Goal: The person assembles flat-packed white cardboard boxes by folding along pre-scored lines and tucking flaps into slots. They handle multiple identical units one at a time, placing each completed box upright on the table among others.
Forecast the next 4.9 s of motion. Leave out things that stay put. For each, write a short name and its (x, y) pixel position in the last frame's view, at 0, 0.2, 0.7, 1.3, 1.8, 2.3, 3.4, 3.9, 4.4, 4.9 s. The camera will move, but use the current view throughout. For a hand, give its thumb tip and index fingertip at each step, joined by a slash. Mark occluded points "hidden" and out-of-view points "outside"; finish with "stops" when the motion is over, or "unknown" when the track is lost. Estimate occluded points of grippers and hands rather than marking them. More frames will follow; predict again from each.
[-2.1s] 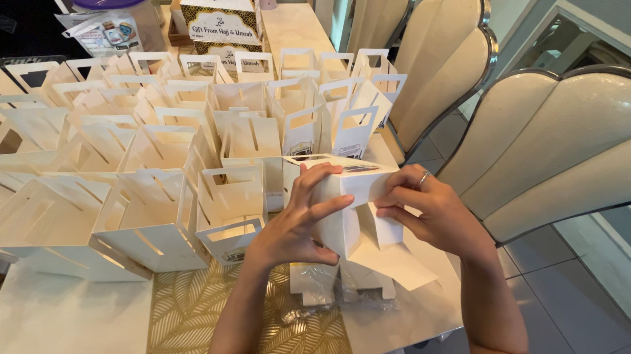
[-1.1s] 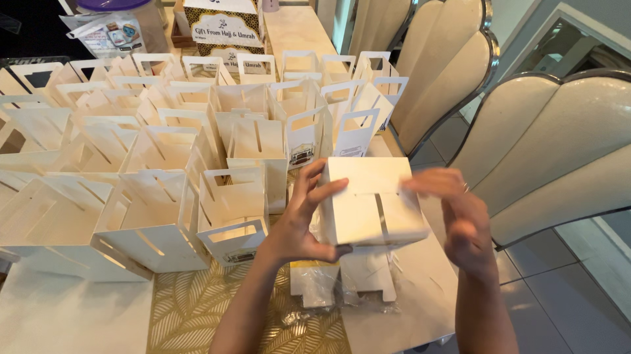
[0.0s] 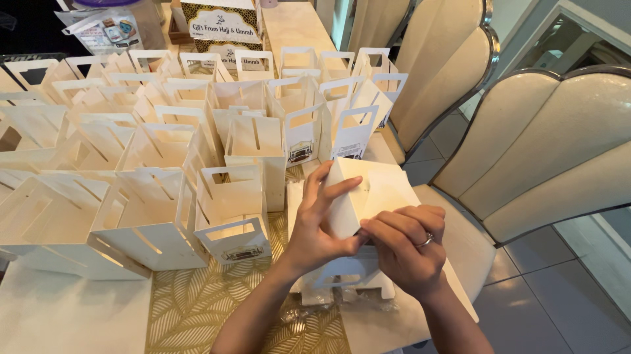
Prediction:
white cardboard gift box with handles: (363, 211) (362, 202) (357, 201) (363, 215) (371, 209) (366, 211) (366, 212) (367, 211) (365, 189) (375, 197)
left hand: (364, 240)/(357, 180) (364, 238)/(353, 184) (352, 233)/(339, 182) (352, 233)/(345, 183) (350, 264)/(369, 197) (351, 262)/(371, 201) (352, 264)/(372, 198) (358, 265)/(377, 202) (345, 235)/(343, 176) (359, 246)/(353, 179)
right hand: (364, 227)/(367, 223) (367, 224)/(370, 225) (385, 212)/(392, 213) (406, 210)/(419, 215) (393, 198)/(391, 188) (382, 201)/(384, 193) (386, 202)/(391, 194) (389, 197)/(396, 195) (415, 186)/(416, 186) (439, 200)/(435, 190)

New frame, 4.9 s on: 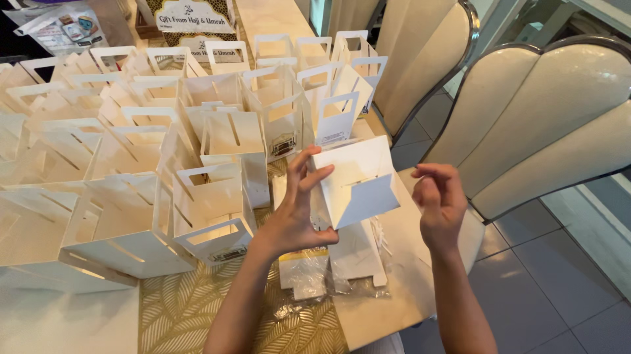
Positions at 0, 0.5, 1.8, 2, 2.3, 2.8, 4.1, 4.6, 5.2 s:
white cardboard gift box with handles: (355, 185) (350, 170) (344, 169) (346, 169) (340, 166) (354, 184) (201, 337) (49, 340) (62, 289)
left hand: (342, 236)/(330, 168) (342, 230)/(335, 182) (343, 236)/(345, 197) (344, 235)/(345, 196) (345, 231)/(345, 198) (339, 233)/(331, 171) (142, 333)/(149, 313) outside/(30, 353) (123, 312)/(46, 325)
right hand: (421, 182)/(417, 173) (389, 197)/(392, 190) (379, 198)/(385, 190) (378, 197)/(389, 190) (379, 203)/(398, 189) (418, 229)/(421, 176) (262, 327)/(252, 291) (137, 338)/(144, 320) (131, 325)/(128, 300)

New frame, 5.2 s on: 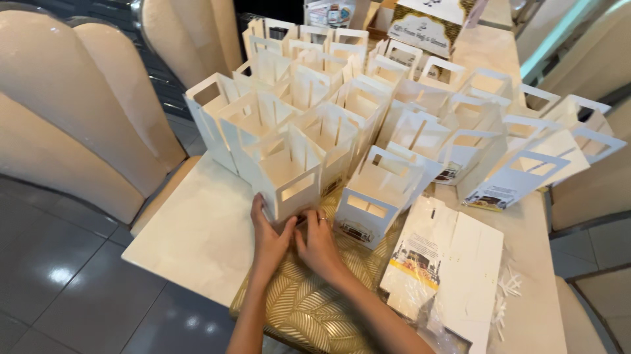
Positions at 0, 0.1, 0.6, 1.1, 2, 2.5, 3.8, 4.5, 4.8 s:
white cardboard gift box with handles: (288, 179) (300, 173) (345, 157) (374, 142) (380, 141) stops
white cardboard gift box with handles: (375, 200) (375, 200) (391, 177) (421, 156) (428, 157) stops
stack of flat-packed white boxes: (446, 270) (446, 270) (446, 270) (446, 270) (461, 253) (460, 250) (457, 262) (463, 257) (475, 260)
left hand: (293, 219)/(256, 195) (303, 218)/(271, 190) (341, 205)/(327, 179) (389, 199)/(378, 173) (454, 285)/(453, 279) (454, 292)/(453, 283) (481, 300)/(486, 259) (493, 306)/(504, 266) (504, 294)/(504, 253)
right hand: (297, 230)/(305, 213) (301, 234)/(308, 215) (346, 219)/(356, 202) (390, 209)/(393, 191) (453, 321)/(458, 276) (461, 324)/(459, 295) (489, 271)/(514, 276) (506, 265)/(513, 273) (539, 269)/(536, 270)

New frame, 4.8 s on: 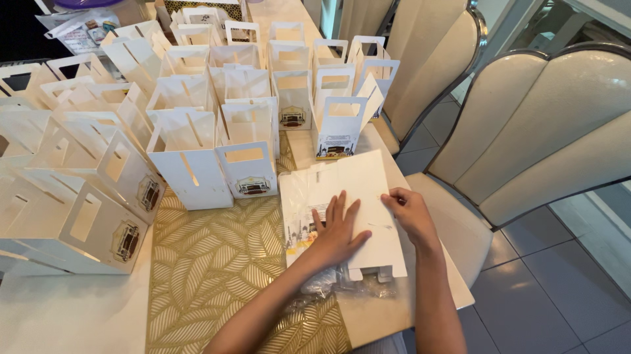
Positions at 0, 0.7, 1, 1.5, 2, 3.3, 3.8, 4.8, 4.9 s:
flat-packed white printed box: hidden (376, 158) (368, 176) (346, 186) (340, 190) (361, 164) (355, 179) (256, 129) (299, 137)
stack of flat-packed white boxes: (343, 216) (379, 165) (368, 183) (350, 191) (348, 193) (363, 169) (362, 189) (339, 240) (339, 240)
left hand: (371, 235)/(356, 200) (304, 179)/(312, 163) (311, 191)/(323, 183) (307, 186)/(320, 180) (307, 182)/(317, 176) (289, 177)/(300, 168) (299, 188)/(292, 167) (219, 186)/(208, 167) (249, 180)/(242, 159)
right hand: (383, 197)/(383, 198) (428, 177)/(424, 173) (409, 174)/(405, 166) (390, 179)/(382, 172) (381, 183)/(373, 179) (423, 178)/(411, 173) (420, 179)/(409, 176) (373, 176)/(373, 166) (397, 171)/(377, 161)

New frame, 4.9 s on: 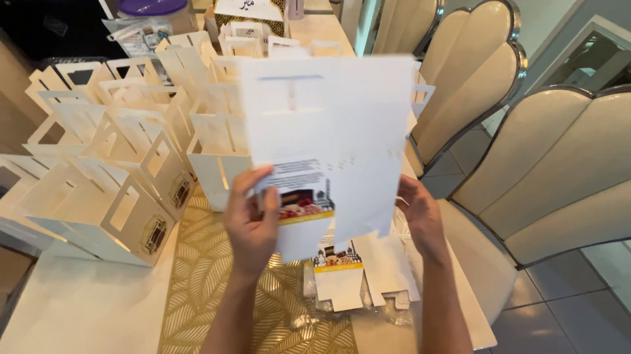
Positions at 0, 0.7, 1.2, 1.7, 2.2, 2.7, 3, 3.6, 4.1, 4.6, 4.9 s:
flat-packed white printed box: (325, 152) (363, 151) (383, 152) (376, 152) (379, 147) (367, 151) (371, 144) (383, 163) (367, 175) (359, 180) (353, 174)
left hand: (274, 190)/(269, 170) (319, 151)/(352, 165) (343, 173)/(355, 166) (359, 162)/(332, 126) (343, 163)/(347, 174) (329, 158)/(329, 137) (328, 158)/(331, 134) (354, 188)/(363, 164) (312, 177)/(340, 150) (334, 206)/(334, 201) (324, 173)/(327, 162)
right hand: (419, 192)/(398, 180) (389, 170)/(393, 154) (423, 168)/(439, 139) (377, 175)/(363, 173) (406, 162)/(384, 165) (392, 158)/(389, 148) (401, 162)/(403, 158) (387, 176)/(395, 162) (368, 191)/(369, 188) (366, 207)/(365, 193) (365, 207)/(374, 196)

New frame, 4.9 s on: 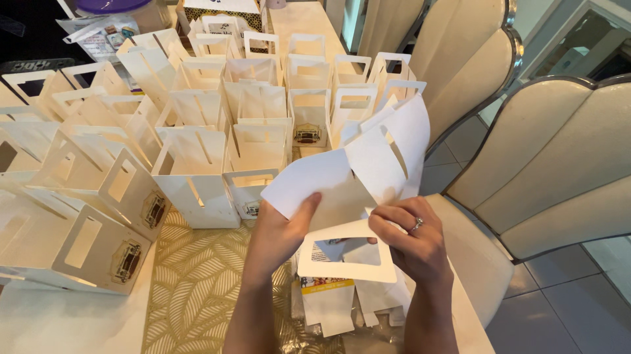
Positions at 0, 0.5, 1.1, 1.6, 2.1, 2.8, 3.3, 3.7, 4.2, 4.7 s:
flat-packed white printed box: (350, 197) (333, 186) (332, 183) (350, 195) (323, 165) (378, 153) (370, 199) (368, 208) (377, 199) (351, 249)
left hand: (317, 195)/(320, 182) (274, 193)/(264, 173) (286, 192)/(291, 181) (287, 208)/(282, 139) (262, 162)/(295, 151) (322, 180)/(259, 137) (357, 241)/(338, 184) (343, 207)/(307, 149) (353, 253)/(330, 158) (299, 217)/(298, 152)
right hand: (364, 233)/(374, 223) (361, 235)/(371, 213) (366, 257)/(426, 143) (364, 220)/(383, 158) (404, 254)/(395, 177) (420, 198)/(430, 185) (422, 195)/(426, 193) (437, 192)/(438, 183) (464, 216)/(423, 200) (391, 242)/(426, 165)

